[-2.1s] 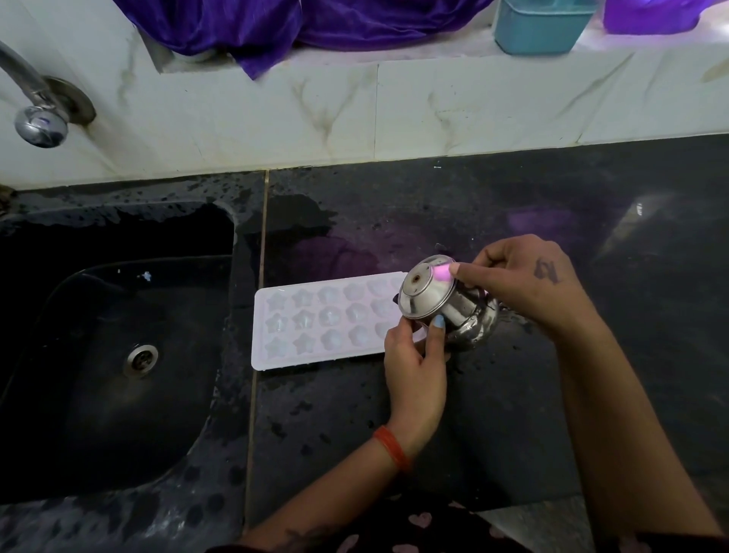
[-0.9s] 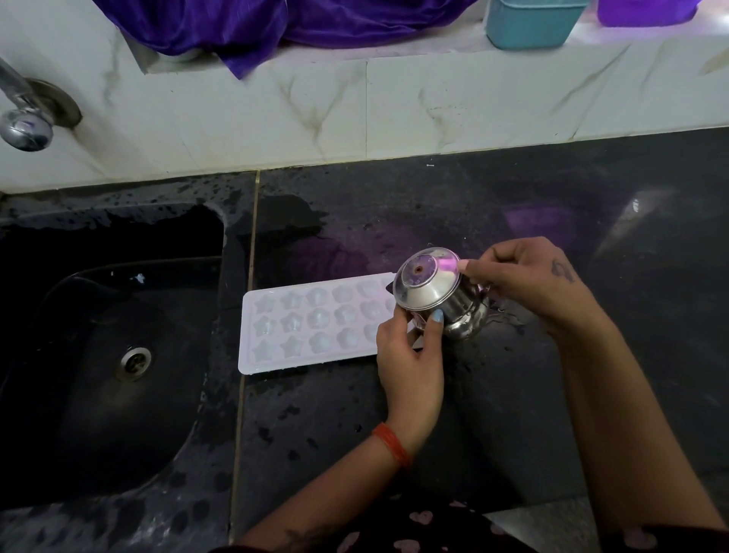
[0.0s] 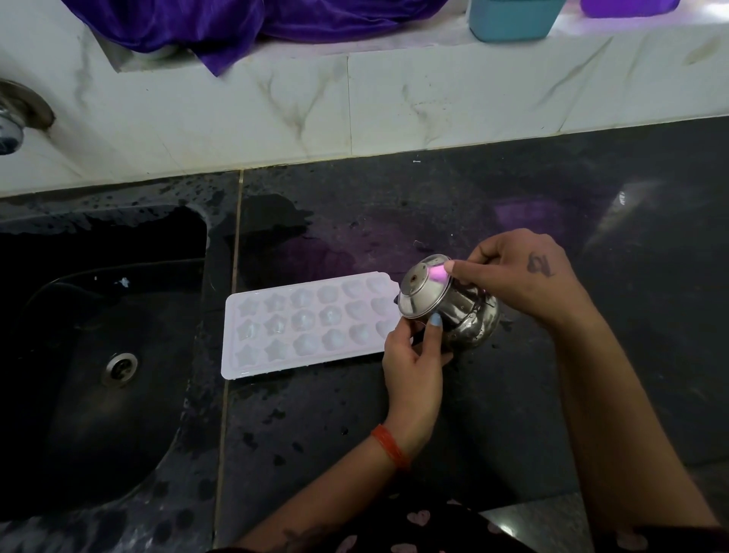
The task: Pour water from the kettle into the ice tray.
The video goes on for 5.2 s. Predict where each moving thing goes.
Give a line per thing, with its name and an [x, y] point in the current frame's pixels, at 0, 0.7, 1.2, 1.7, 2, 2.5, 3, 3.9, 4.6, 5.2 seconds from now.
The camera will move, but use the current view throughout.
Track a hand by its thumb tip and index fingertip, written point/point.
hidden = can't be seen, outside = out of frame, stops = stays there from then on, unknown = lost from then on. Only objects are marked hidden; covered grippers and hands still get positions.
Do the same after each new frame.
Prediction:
small steel kettle: [447, 301] [448, 297] [419, 293] [323, 314] [292, 323] [283, 327] [292, 321] [324, 330] [332, 324] [358, 328]
left hand: [438, 314]/[444, 306] [443, 312]/[448, 303] [433, 312]/[405, 289] [343, 330]/[304, 309] [315, 337]/[281, 323] [304, 340]/[282, 329] [319, 342]/[277, 321] [364, 353]/[327, 333] [379, 353]/[322, 315] [401, 355]/[352, 323]
right hand: [440, 257]/[461, 278] [448, 260]/[466, 279] [433, 258]/[447, 281] [310, 279]/[339, 294] [262, 300]/[294, 301] [249, 303]/[280, 306] [286, 294]/[305, 298] [292, 298]/[318, 306] [323, 295]/[346, 304] [340, 295]/[365, 303]

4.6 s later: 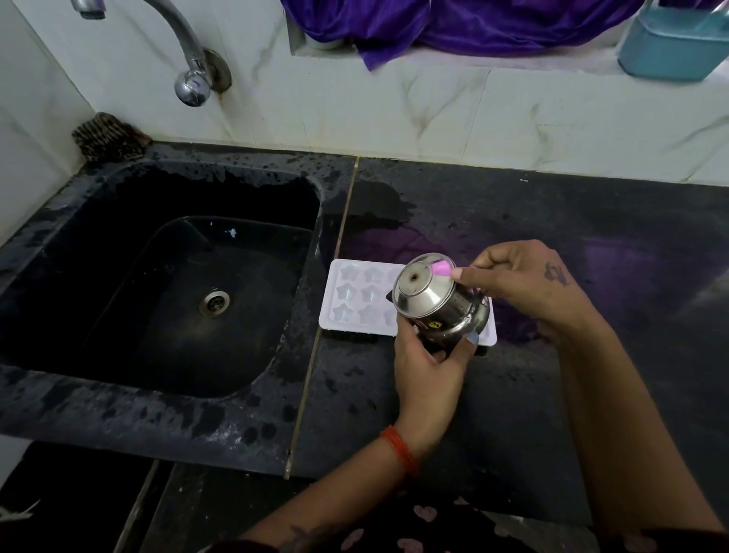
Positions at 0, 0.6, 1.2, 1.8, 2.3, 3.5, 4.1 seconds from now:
small steel kettle: [440, 299] [462, 309] [459, 309] [469, 306] [462, 308] [491, 321] [496, 319]
left hand: [476, 336]/[427, 291] [495, 345]/[451, 307] [488, 349]/[456, 315] [497, 355]/[460, 300] [495, 351]/[456, 304] [516, 367]/[487, 325] [538, 370]/[488, 310]
right hand: [444, 270]/[461, 283] [459, 273]/[477, 287] [452, 270]/[474, 287] [476, 269]/[494, 290] [461, 270]/[480, 285] [481, 276]/[506, 295] [503, 284]/[521, 300]

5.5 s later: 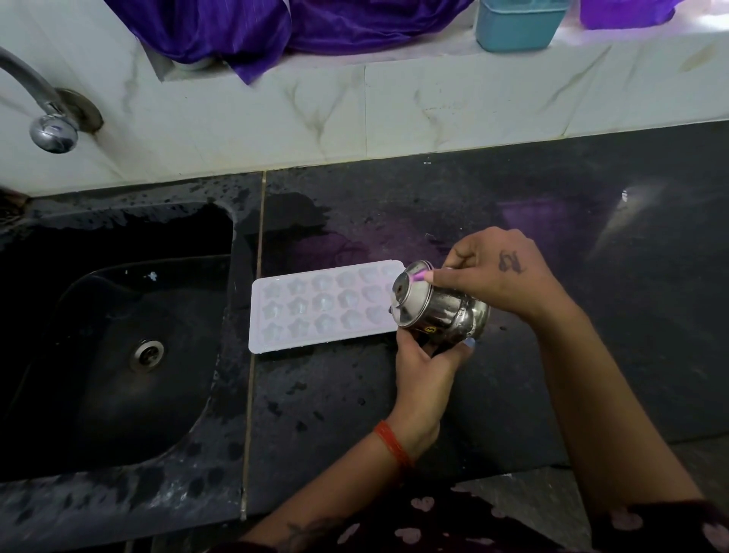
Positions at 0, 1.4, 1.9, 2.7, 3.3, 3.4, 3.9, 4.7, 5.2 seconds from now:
small steel kettle: [437, 306] [464, 304] [464, 301] [459, 287] [367, 285] [347, 282] [278, 221] [273, 180] [277, 182]
left hand: [472, 344]/[435, 310] [494, 341]/[459, 307] [494, 338]/[460, 304] [494, 331]/[453, 287] [395, 304]/[341, 274] [373, 301]/[321, 268] [296, 241]/[249, 213] [288, 196]/[249, 177] [292, 197]/[256, 178]
right hand: [416, 267]/[443, 280] [445, 266]/[472, 280] [445, 262]/[470, 277] [466, 252]/[480, 265] [383, 260]/[396, 271] [370, 258]/[380, 268] [309, 204]/[312, 211] [293, 166]/[295, 168] [299, 173]/[301, 173]

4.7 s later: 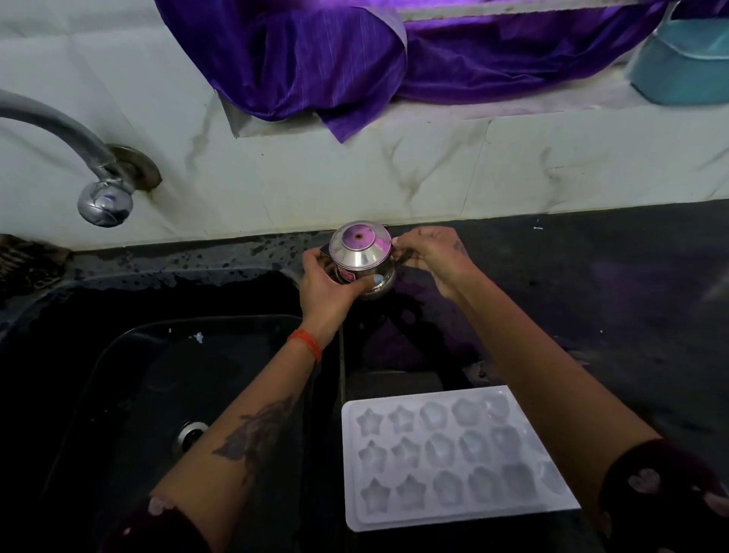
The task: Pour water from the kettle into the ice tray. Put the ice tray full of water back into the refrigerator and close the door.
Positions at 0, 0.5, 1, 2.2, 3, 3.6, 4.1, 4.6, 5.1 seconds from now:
white plastic ice tray: [454, 454] [454, 454] [454, 454] [455, 452] [525, 535] outside hidden hidden hidden
left hand: [381, 281]/[332, 253] [387, 283]/[339, 252] [387, 339]/[331, 287] [352, 497]/[355, 471] [389, 509]/[398, 476] outside outside unknown
right hand: [391, 245]/[395, 249] [396, 251]/[399, 253] [451, 294]/[465, 266] [566, 488]/[550, 463] outside outside unknown

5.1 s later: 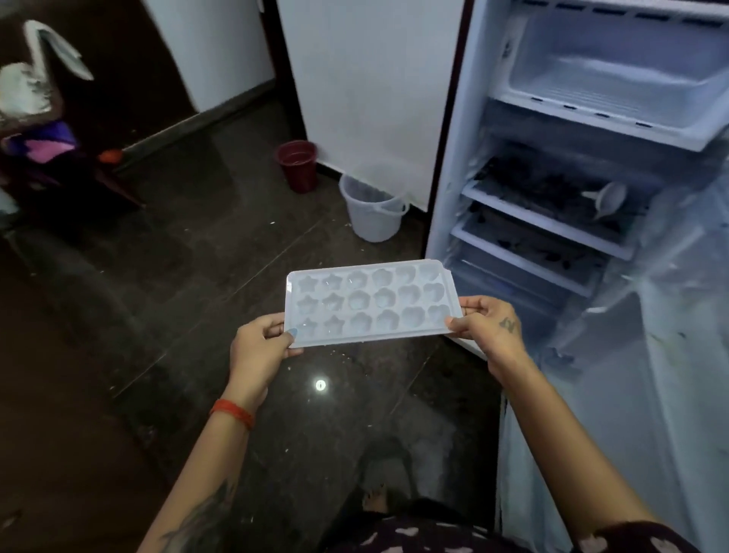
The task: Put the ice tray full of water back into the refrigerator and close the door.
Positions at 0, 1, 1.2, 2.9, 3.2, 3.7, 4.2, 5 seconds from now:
white plastic ice tray: [371, 302] [517, 214] [530, 198] [600, 80] [601, 79] [598, 84] stops
left hand: [289, 334]/[290, 317] [444, 208]/[445, 201] [458, 190]/[458, 184] [523, 76]/[531, 65] [526, 77]/[538, 69] [524, 83]/[534, 74] [537, 74]/[530, 72] [539, 129]/[517, 116]
right hand: [446, 322]/[449, 304] [580, 250]/[590, 240] [589, 233]/[603, 223] [653, 102]/[666, 95] [654, 100]/[669, 93] [655, 105]/[667, 100] [663, 88]/[668, 104] [590, 136]/[603, 140]

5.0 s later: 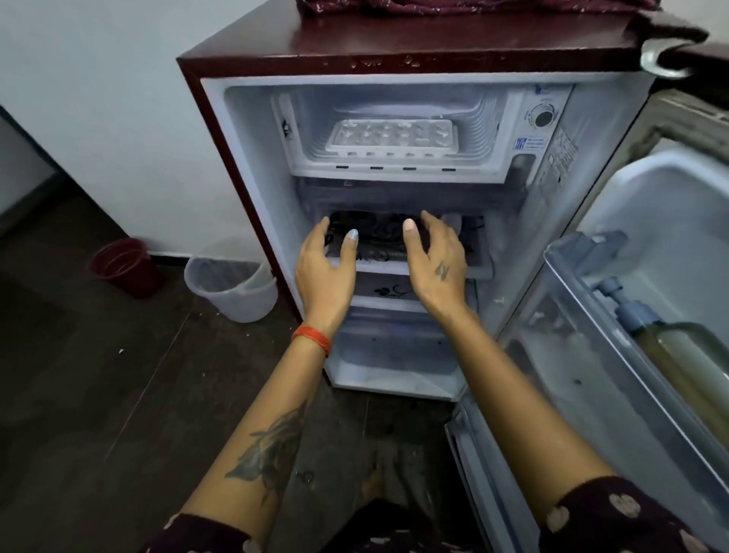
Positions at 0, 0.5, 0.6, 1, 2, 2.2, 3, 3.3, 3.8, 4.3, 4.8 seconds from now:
maroon refrigerator door: [615, 353] [615, 353] [615, 353] [615, 353] [615, 353] [615, 353] [615, 353] [598, 339] [524, 352] [456, 332] [425, 311]
left hand: [353, 230]/[324, 215] [317, 354]/[283, 322] [306, 388]/[271, 351] outside/[227, 509] outside outside unknown
right hand: [408, 222]/[423, 212] [362, 344]/[383, 310] [353, 379]/[377, 336] outside/[363, 481] outside outside outside outside outside outside outside

